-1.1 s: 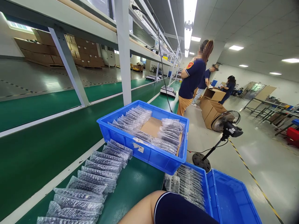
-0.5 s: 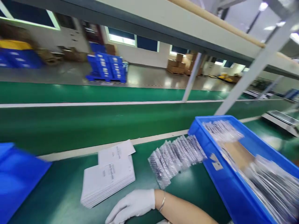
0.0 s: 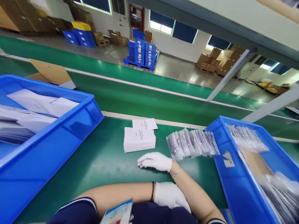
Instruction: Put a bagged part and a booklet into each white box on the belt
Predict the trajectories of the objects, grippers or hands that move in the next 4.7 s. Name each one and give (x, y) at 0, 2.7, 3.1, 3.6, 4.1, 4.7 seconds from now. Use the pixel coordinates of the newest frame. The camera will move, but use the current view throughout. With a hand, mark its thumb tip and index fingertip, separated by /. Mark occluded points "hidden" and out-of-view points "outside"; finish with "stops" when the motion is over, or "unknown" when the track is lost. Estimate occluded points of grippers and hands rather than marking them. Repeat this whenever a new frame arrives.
white printed booklet: (139, 136) (91, 141) (112, 120) (122, 111) (131, 104) (139, 97)
part in bubble-wrap bag: (174, 147) (176, 139) (181, 116) (122, 95) (127, 103) hidden
left hand: (184, 210)/(189, 211) (90, 150)/(92, 140) (108, 127)/(107, 123) unknown
right hand: (143, 165)/(138, 163) (177, 135)/(174, 129) (178, 116)/(175, 110) (125, 96)/(123, 95) (126, 104)/(126, 104) (165, 103)/(164, 100)

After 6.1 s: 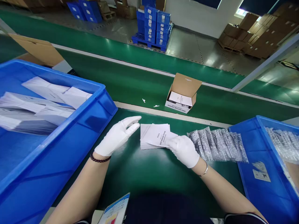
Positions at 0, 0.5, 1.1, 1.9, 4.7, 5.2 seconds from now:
white printed booklet: (160, 136) (162, 138) (161, 138) (166, 134) (128, 120) (132, 117)
part in bubble-wrap bag: (195, 143) (195, 143) (195, 143) (195, 143) (136, 84) (143, 91)
left hand: (139, 124)/(140, 118) (139, 128)/(142, 121) (149, 125)/(148, 119) (156, 135)/(150, 115) (119, 118)/(120, 117) (120, 117)/(121, 113)
right hand: (169, 145)/(168, 144) (166, 162)/(165, 149) (163, 165)/(161, 144) (181, 132)/(181, 125) (145, 83)/(141, 80) (149, 95)/(146, 94)

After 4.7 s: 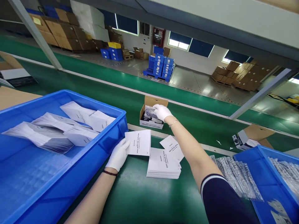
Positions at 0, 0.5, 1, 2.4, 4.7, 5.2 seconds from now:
white printed booklet: (138, 142) (143, 138) (166, 115) (234, 139) stops
white printed booklet: (172, 147) (172, 147) (172, 147) (143, 136) (146, 139) (139, 134)
part in bubble-wrap bag: (151, 112) (155, 118) hidden hidden hidden hidden
part in bubble-wrap bag: hidden hidden (202, 180) (207, 173) (192, 158) (190, 158)
left hand: (132, 140)/(132, 138) (132, 139)/(132, 135) (136, 139)/(135, 134) (141, 140)/(140, 134) (137, 140)/(140, 136) (133, 139)/(135, 133)
right hand: (156, 110)/(153, 108) (158, 119)/(155, 119) (166, 121)/(159, 118) (205, 162)/(207, 167) (191, 155)/(189, 151) (191, 153)/(188, 151)

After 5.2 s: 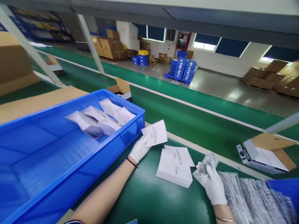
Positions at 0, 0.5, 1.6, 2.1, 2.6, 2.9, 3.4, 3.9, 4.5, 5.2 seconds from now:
white printed booklet: (155, 133) (152, 132) (153, 136) (154, 135) (151, 136) (148, 136) (152, 140) (159, 135) (173, 111) (189, 124)
part in bubble-wrap bag: (206, 169) (206, 171) (206, 171) (210, 168) (213, 166) (198, 136) (156, 105) (161, 114) hidden hidden

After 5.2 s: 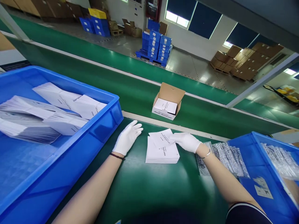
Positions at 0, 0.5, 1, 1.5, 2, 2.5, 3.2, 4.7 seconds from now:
white printed booklet: (163, 138) (147, 133) (135, 122) (135, 121) (137, 120) (137, 120) (137, 119) (141, 121)
part in bubble-wrap bag: (203, 162) (203, 162) (203, 156) (203, 145) (192, 144) (193, 142) (191, 143) (189, 143)
left hand: (132, 124)/(136, 121) (144, 133)/(142, 126) (135, 127)/(131, 117) (133, 125)/(131, 117) (138, 129)/(137, 123) unknown
right hand: (177, 141)/(170, 138) (167, 146)/(165, 139) (202, 159)/(206, 159) (202, 143)/(202, 133) (195, 141)/(193, 136) (194, 140)/(193, 135) (192, 141)/(191, 135) (190, 141)/(190, 135)

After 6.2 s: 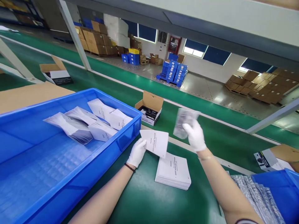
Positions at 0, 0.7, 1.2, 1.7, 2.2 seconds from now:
white printed booklet: (155, 142) (149, 139) (153, 132) (171, 122) (178, 125)
part in bubble-wrap bag: (185, 123) (153, 116) (163, 119) hidden hidden
left hand: (147, 141)/(149, 136) (144, 139)/(146, 134) (149, 138)/(150, 133) (149, 139)/(151, 135) (156, 144)/(157, 140)
right hand: (184, 125)/(183, 119) (155, 115)/(156, 113) (154, 141)/(152, 135) (163, 127)/(164, 121) (185, 170)/(189, 157)

